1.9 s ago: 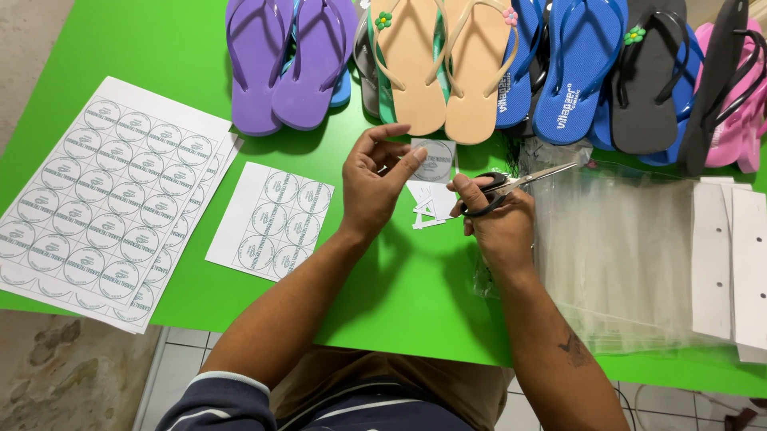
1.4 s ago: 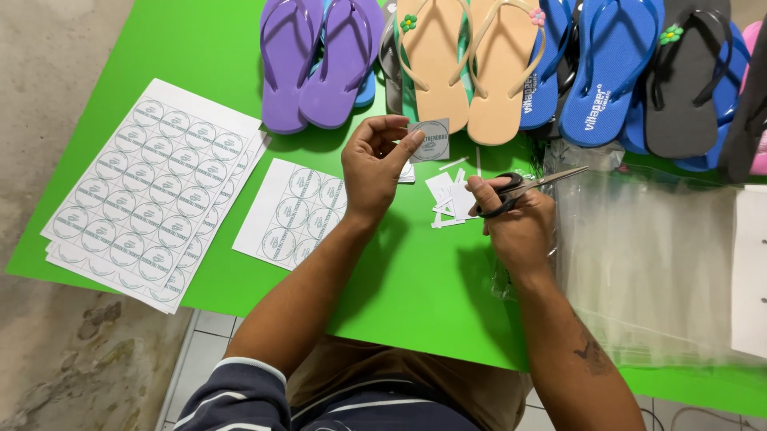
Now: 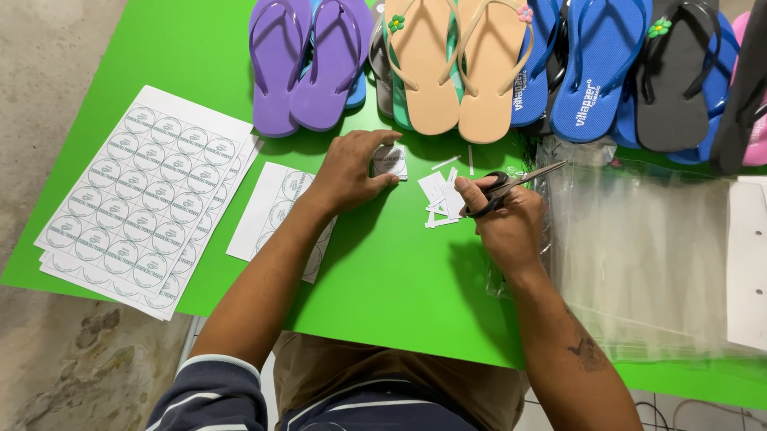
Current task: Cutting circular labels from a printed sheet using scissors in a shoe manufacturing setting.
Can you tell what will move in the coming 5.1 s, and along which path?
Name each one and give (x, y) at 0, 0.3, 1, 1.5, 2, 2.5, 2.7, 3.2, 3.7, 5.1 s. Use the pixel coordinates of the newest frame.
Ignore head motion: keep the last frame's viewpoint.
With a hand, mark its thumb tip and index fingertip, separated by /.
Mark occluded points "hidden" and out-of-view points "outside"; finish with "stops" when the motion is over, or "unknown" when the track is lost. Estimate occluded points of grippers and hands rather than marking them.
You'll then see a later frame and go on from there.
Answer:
black-handled scissors: (507, 184) (503, 185) (498, 189) (494, 190) (494, 187) (521, 185) (544, 184) (535, 185) (557, 191) (438, 219)
small printed label sheet: (276, 212) (276, 212) (289, 227) (299, 238) (352, 245) (409, 187) (429, 167) (403, 175) (447, 121) (343, 100)
left hand: (393, 182)/(397, 136) (394, 182)/(399, 139) (341, 173)/(317, 168) (359, 184)/(330, 188) (395, 161)/(362, 189) (352, 117)/(364, 149) (396, 158)/(392, 160) (381, 145)/(374, 139) (425, 171)/(419, 168) (357, 113)/(349, 112)
right hand: (459, 180)/(464, 187) (454, 181)/(460, 187) (451, 184)/(457, 192) (449, 183)/(453, 189) (444, 190)/(441, 189) (464, 179)/(472, 178) (479, 168)/(487, 171) (470, 174)/(478, 176) (515, 161)/(517, 172) (416, 239)/(438, 248)

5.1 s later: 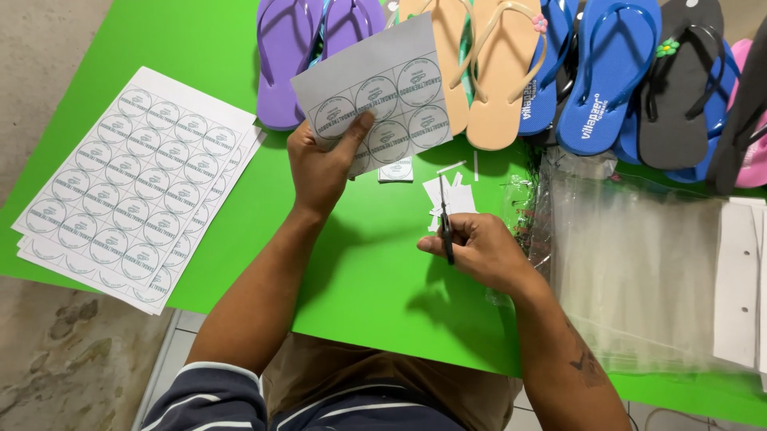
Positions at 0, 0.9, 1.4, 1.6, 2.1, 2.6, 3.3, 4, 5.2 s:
small printed label sheet: (374, 97) (416, 131) (421, 135) (422, 136) (416, 134) (414, 132) (409, 128) (420, 137) (426, 145)
left hand: (373, 111)/(365, 109) (403, 147)/(393, 152) (408, 151)/(397, 155) (407, 151)/(398, 155) (408, 146)/(402, 147) (406, 143)/(401, 142) (403, 144)/(397, 138) (418, 158)/(411, 150) (422, 163)/(416, 157)
right hand: (421, 242)/(442, 252) (434, 226)/(436, 264) (435, 224)/(436, 264) (434, 223)/(436, 265) (433, 222)/(437, 266) (430, 225)/(437, 266) (429, 223)/(440, 266) (433, 219)/(438, 259) (436, 218)/(441, 259)

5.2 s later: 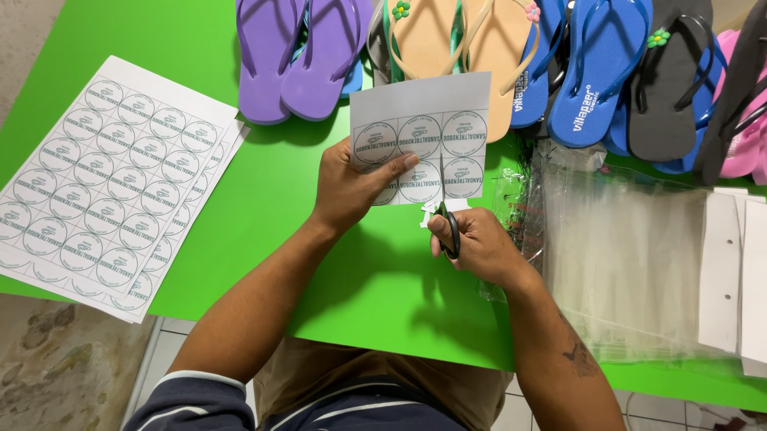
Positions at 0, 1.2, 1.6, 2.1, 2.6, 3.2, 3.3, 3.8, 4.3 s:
black-handled scissors: (445, 211) (446, 208) (454, 207) (453, 206) (453, 205) (460, 204) stops
small printed label sheet: (419, 140) (420, 139) (432, 152) (431, 152) (429, 150) (438, 164) stops
left hand: (416, 159)/(409, 152) (417, 160)/(408, 153) (426, 174)/(418, 163) (424, 173)/(416, 163) (424, 172)/(416, 161) (422, 173)/(421, 172) stops
right hand: (430, 215)/(435, 256) (427, 213)/(439, 256) (437, 206)/(439, 252) (436, 207)/(439, 250) (435, 207)/(443, 251) (446, 202)/(444, 245) stops

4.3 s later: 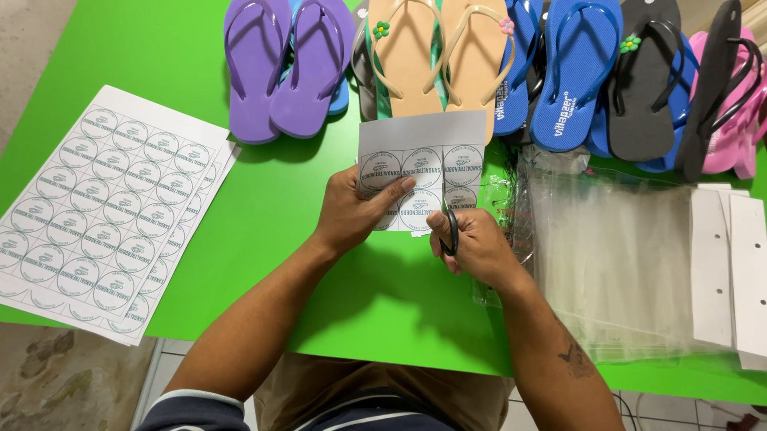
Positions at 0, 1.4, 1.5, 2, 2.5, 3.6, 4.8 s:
small printed label sheet: (419, 171) (414, 190) (412, 190) (412, 188) (418, 201) (418, 198) (384, 197)
left hand: (407, 185)/(406, 189) (410, 193)/(399, 182) (410, 193)/(399, 181) (410, 192)/(395, 181) (415, 201)/(402, 187) (411, 195)/(396, 183) (395, 183)/(385, 178)
right hand: (429, 212)/(436, 258) (426, 215)/(438, 258) (427, 215)/(438, 258) (424, 216)/(437, 259) (429, 211)/(444, 257) (427, 210)/(446, 257) (441, 194)/(437, 243)

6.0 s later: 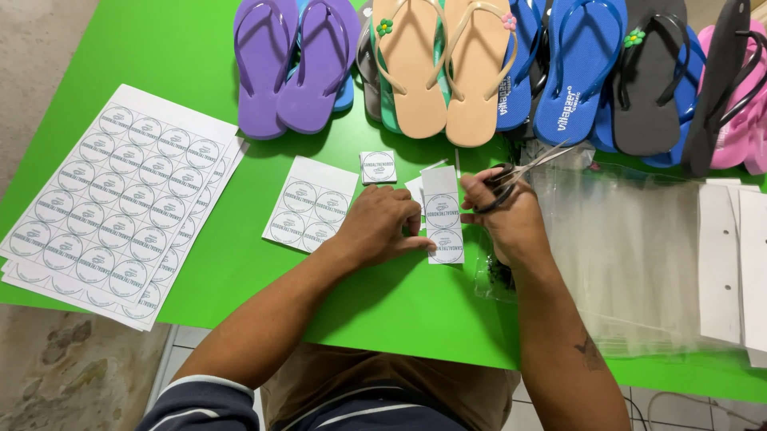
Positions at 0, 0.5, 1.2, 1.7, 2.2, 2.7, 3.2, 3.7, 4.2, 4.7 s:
black-handled scissors: (513, 177) (507, 180) (520, 184) (461, 196) (426, 216) stops
two-label paper strip: (442, 215) (436, 201) (412, 168) (382, 140) (402, 158) stops
left hand: (432, 245)/(410, 234) (438, 215)/(424, 187) (417, 175)/(411, 180) (385, 147)/(382, 148) (403, 167)/(406, 166) (408, 175)/(409, 178) stops
right hand: (462, 175)/(472, 183) (450, 192)/(479, 175) (457, 188)/(485, 170) (461, 186)/(431, 224) (416, 219)/(412, 253) (411, 217)/(413, 256) stops

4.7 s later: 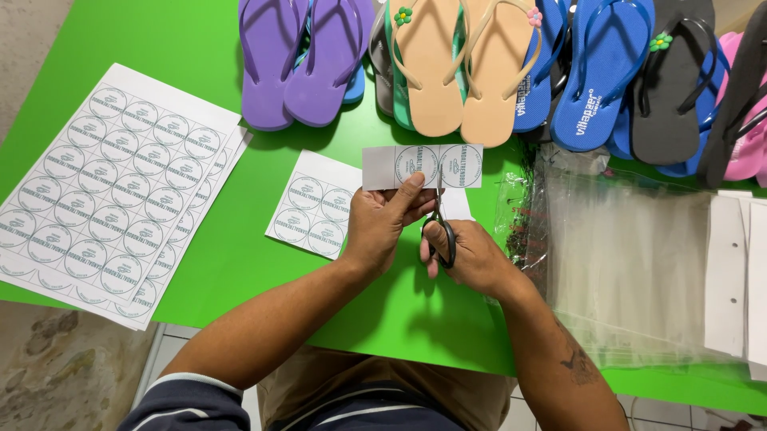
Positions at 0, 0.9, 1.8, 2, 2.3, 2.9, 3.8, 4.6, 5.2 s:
right hand: (425, 216)/(425, 260) (420, 218)/(426, 263) (413, 228)/(424, 264) (419, 227)/(426, 262) (420, 225)/(425, 263) (417, 223)/(427, 262) (421, 224)/(428, 259) stops

